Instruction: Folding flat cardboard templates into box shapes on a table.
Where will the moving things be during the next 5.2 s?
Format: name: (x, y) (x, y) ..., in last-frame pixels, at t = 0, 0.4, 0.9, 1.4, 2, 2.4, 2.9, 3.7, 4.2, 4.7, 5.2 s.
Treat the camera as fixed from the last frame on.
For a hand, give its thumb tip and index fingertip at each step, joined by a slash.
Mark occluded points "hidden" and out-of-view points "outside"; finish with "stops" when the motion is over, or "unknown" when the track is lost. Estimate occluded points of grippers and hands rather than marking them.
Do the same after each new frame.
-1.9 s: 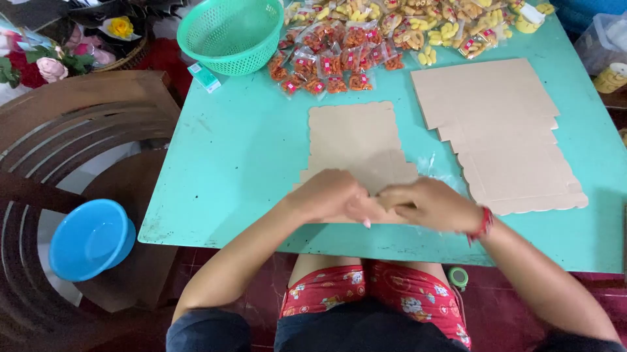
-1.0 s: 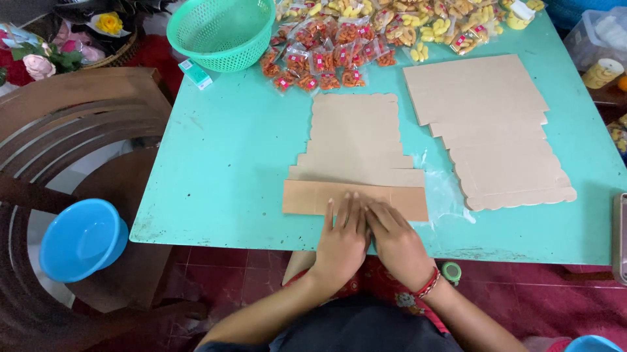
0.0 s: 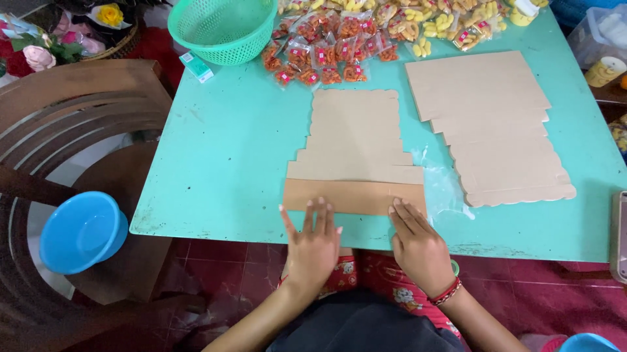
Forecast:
brown cardboard box template: (355, 156) (354, 156) (356, 155) (356, 157) (358, 157) (360, 155) (376, 175) (402, 62) (399, 76) (368, 110) (366, 103)
left hand: (339, 227)/(328, 204) (320, 224)/(305, 205) (396, 233)/(388, 207) (333, 229)/(327, 210) (341, 216)/(323, 197) (345, 214)/(345, 168) (364, 212)/(336, 200) (398, 80)/(417, 54) (386, 88)/(363, 75) (411, 68)/(381, 74) (380, 31)/(335, 62)
right hand: (401, 230)/(390, 209) (407, 233)/(396, 211) (403, 234)/(397, 212) (395, 233)/(398, 211) (391, 225)/(399, 214) (404, 224)/(399, 207) (421, 219)/(417, 180) (457, 87)/(457, 42) outside (412, 72)/(430, 96) (405, 81)/(440, 100)

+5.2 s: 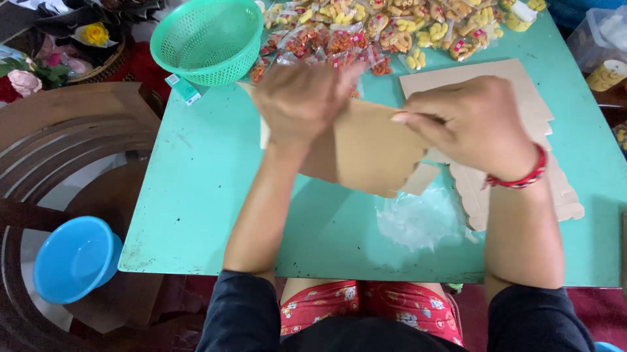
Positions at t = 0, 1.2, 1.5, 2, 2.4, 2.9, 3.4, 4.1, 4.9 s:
brown cardboard box template: (355, 140) (359, 141) (375, 132) (410, 49) (405, 64) (364, 87) (343, 108) (317, 131) (346, 136)
left hand: (365, 65)/(319, 98) (376, 75)/(342, 99) (344, 54)/(320, 91) (329, 44)/(276, 11) (345, 48)/(302, 16) (357, 92)/(330, 89) (372, 103)/(329, 100) (428, 126)/(379, 125) (349, 76)/(313, 100)
right hand: (395, 115)/(435, 133) (403, 108)/(424, 121) (434, 101)/(436, 106) (504, 10)/(525, 49) (489, 29)/(506, 57) (441, 57)/outside (386, 122)/(379, 61) (385, 140)/(400, 146) (384, 124)/(381, 123)

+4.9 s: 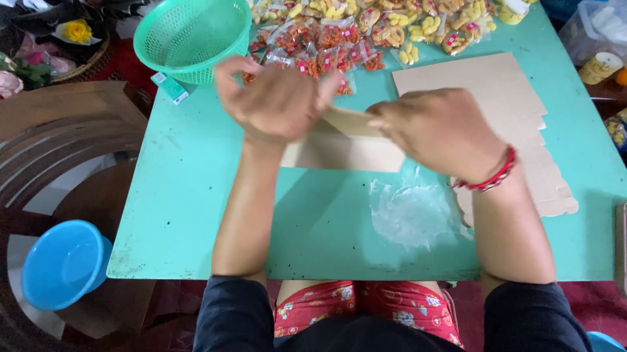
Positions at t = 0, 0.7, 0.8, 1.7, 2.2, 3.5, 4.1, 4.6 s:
brown cardboard box template: (338, 135) (298, 136) (310, 147) (359, 136) (397, 129) (355, 169) (350, 178) (356, 173)
left hand: (339, 73)/(303, 98) (364, 100)/(355, 124) (344, 105)/(344, 123) (308, 54)/(280, 66) (348, 122)/(406, 69) (326, 109)/(330, 113) (382, 132)/(352, 100) (366, 114)/(343, 124)
right hand: (377, 121)/(374, 120) (379, 118)/(390, 129) (376, 116)/(386, 133) (427, 93)/(419, 111) (443, 71)/(482, 82) (398, 117)/(391, 99) (380, 100)/(392, 113) (377, 115)/(373, 115)

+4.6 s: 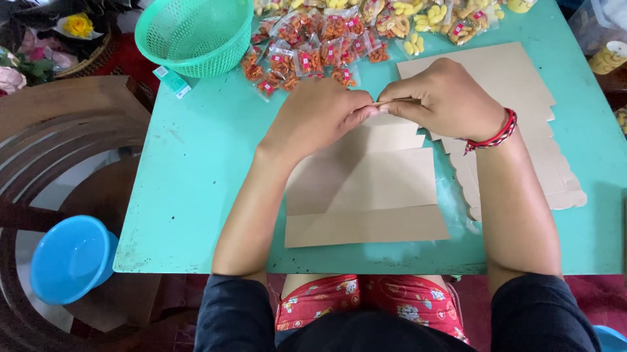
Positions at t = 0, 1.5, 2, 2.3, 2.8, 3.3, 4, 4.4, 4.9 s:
brown cardboard box template: (361, 168) (360, 160) (346, 173) (347, 174) (377, 157) (376, 157) (412, 93) (438, 172) (443, 178)
left hand: (372, 107)/(348, 118) (315, 86)/(304, 94) (379, 98)/(356, 97) (353, 103)/(328, 114) (320, 87)/(306, 99) (349, 87)/(360, 65) (271, 59)/(285, 65) (330, 145)/(321, 156) (329, 159)/(328, 159)
right hand: (382, 108)/(378, 108) (429, 69)/(424, 71) (386, 87)/(381, 97) (405, 86)/(398, 85) (459, 59)/(455, 58) (434, 61)/(429, 57) (500, 36)/(519, 27) (455, 86)/(429, 83) (358, 154)/(343, 139)

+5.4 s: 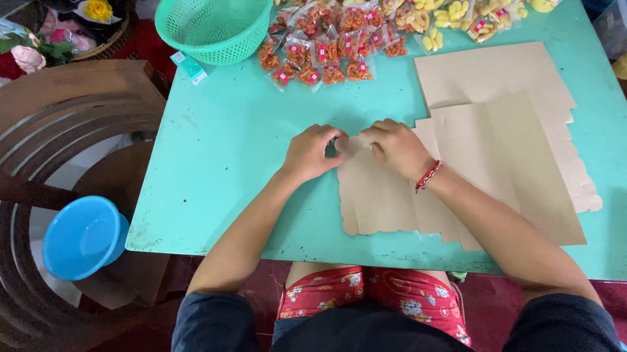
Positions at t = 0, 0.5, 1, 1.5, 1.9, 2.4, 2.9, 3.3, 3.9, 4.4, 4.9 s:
brown cardboard box template: (458, 176) (459, 176) (460, 175) (461, 177) (461, 176) (459, 178) (460, 177) (460, 177) (432, 178) (385, 190) (386, 200)
left hand: (341, 159)/(341, 139) (336, 153)/(341, 153) (343, 160)/(344, 162) (354, 168)/(352, 154) (360, 170)/(351, 153) (361, 171)/(351, 154) (363, 168)/(353, 157) (367, 165)/(356, 156) (344, 137)/(351, 137) (302, 133)/(299, 136) (352, 161)/(355, 146)
right hand: (375, 146)/(364, 137) (374, 159)/(366, 156) (373, 165)/(364, 159) (369, 168)/(357, 159) (376, 168)/(362, 158) (399, 168)/(387, 157) (391, 168)/(377, 167) (401, 168)/(385, 161) (392, 178)/(383, 130) (383, 141)/(368, 114) (376, 163)/(369, 150)

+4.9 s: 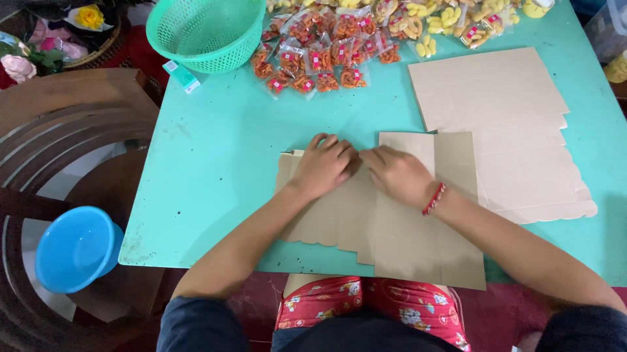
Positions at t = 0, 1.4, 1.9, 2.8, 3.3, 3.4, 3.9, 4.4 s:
brown cardboard box template: (382, 208) (380, 212) (382, 208) (378, 207) (364, 186) stops
left hand: (348, 170)/(350, 154) (363, 197)/(357, 166) (354, 177)/(355, 167) (340, 156)/(340, 164) (319, 142)/(321, 150) (319, 142)/(322, 150) (334, 149)/(328, 143) (355, 161)/(348, 137)
right hand: (372, 171)/(365, 158) (369, 207)/(366, 174) (392, 186)/(383, 169) (411, 152)/(423, 120) (436, 135)/(464, 100) (432, 135)/(441, 107) (420, 149)/(421, 132) (420, 150)/(422, 133)

